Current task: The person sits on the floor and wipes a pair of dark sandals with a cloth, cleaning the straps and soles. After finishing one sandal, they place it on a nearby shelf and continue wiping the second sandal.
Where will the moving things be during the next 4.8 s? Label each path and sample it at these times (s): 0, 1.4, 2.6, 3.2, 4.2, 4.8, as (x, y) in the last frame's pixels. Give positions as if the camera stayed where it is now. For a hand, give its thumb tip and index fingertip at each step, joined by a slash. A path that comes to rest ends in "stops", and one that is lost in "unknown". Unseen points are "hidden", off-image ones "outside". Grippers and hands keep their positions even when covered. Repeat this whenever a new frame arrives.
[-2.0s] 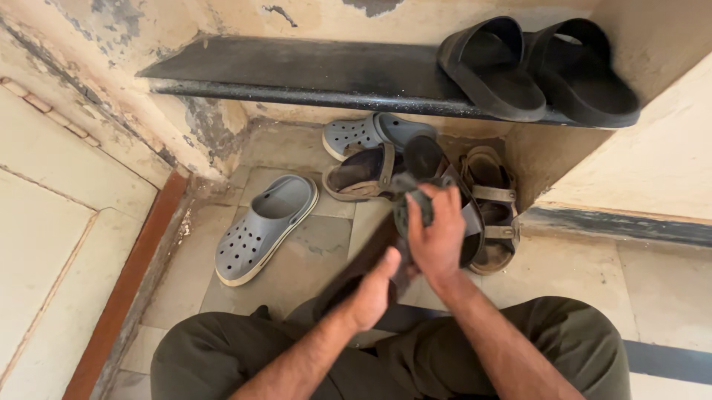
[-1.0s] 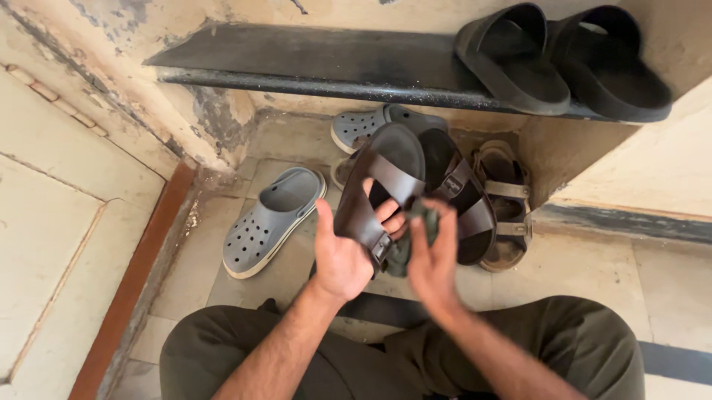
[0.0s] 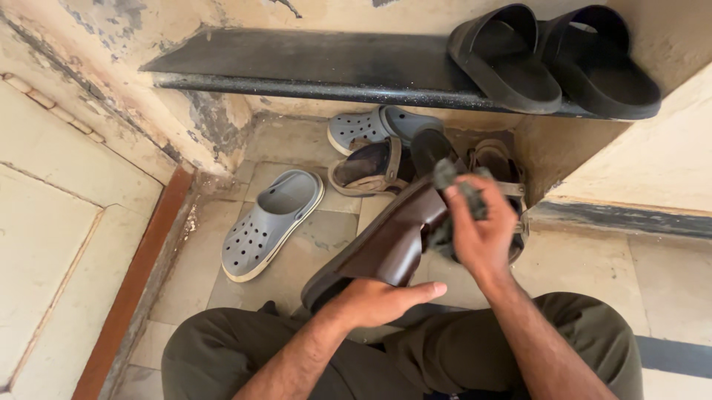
dark brown leather sandal: (382, 242) (382, 244) (383, 232) (377, 213) (388, 213) (373, 214)
dark green cloth: (458, 206) (464, 215) (447, 200) (424, 214) (362, 258) (359, 252)
left hand: (438, 294)/(418, 234) (423, 308)/(421, 252) (387, 256)/(400, 209) (357, 205)/(368, 181) (305, 218)/(376, 195) (293, 217)/(361, 182)
right hand: (453, 192)/(456, 185) (477, 180)/(474, 182) (461, 178)/(449, 184) (436, 197)/(429, 186) (367, 248)/(361, 225) (368, 249)/(358, 225)

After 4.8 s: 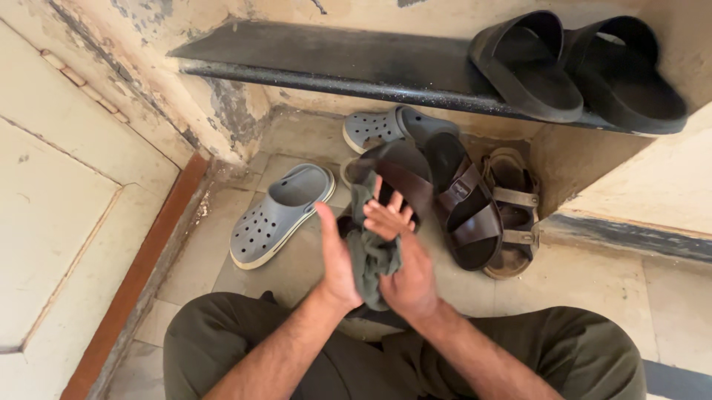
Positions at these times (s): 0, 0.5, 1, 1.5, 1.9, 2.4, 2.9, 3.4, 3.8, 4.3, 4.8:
dark brown leather sandal: (387, 211) (374, 215) (383, 249) (374, 220) (373, 223) (383, 226) (392, 229) (379, 236) (364, 227) (365, 229) (371, 228)
dark green cloth: (372, 247) (399, 243) (430, 242) (360, 285) (383, 276) (431, 233) (464, 206) (428, 227) (402, 243) (402, 240) (394, 249)
left hand: (310, 208)/(377, 179) (364, 223)/(403, 204) (456, 345)/(445, 241) (396, 243)/(386, 213) (353, 264)/(360, 239) (395, 240)/(396, 220) (435, 271)/(426, 249) (430, 260)/(427, 237) (414, 258)/(422, 231) (421, 264)/(425, 239) (429, 266)/(433, 241)
right hand: (380, 245)/(373, 220) (413, 235)/(420, 195) (434, 220)/(428, 200) (355, 282)/(346, 255) (359, 279)/(358, 256) (406, 227)/(421, 205) (484, 202)/(481, 170) (420, 219)/(421, 196) (402, 251)/(381, 232) (391, 263)/(378, 243) (408, 261)/(376, 235)

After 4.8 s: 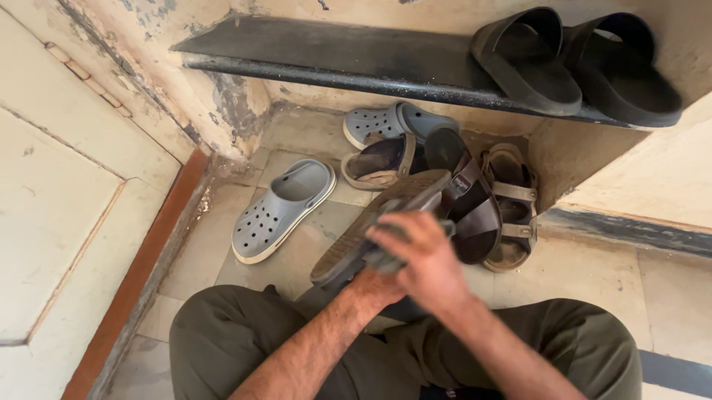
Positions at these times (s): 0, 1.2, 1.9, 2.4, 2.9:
dark brown leather sandal: (373, 222) (381, 226) (391, 226) (379, 226) (387, 224)
dark green cloth: (395, 242) (410, 244) (411, 239) (430, 217) (452, 202)
left hand: (429, 260)/(433, 235) (386, 238)/(405, 234) (424, 267)/(427, 238) (422, 245)/(420, 237) (429, 247)/(426, 242)
right hand: (409, 254)/(378, 228) (397, 260)/(371, 244) (400, 255)/(381, 232) (436, 231)/(414, 204) (454, 188)/(451, 177)

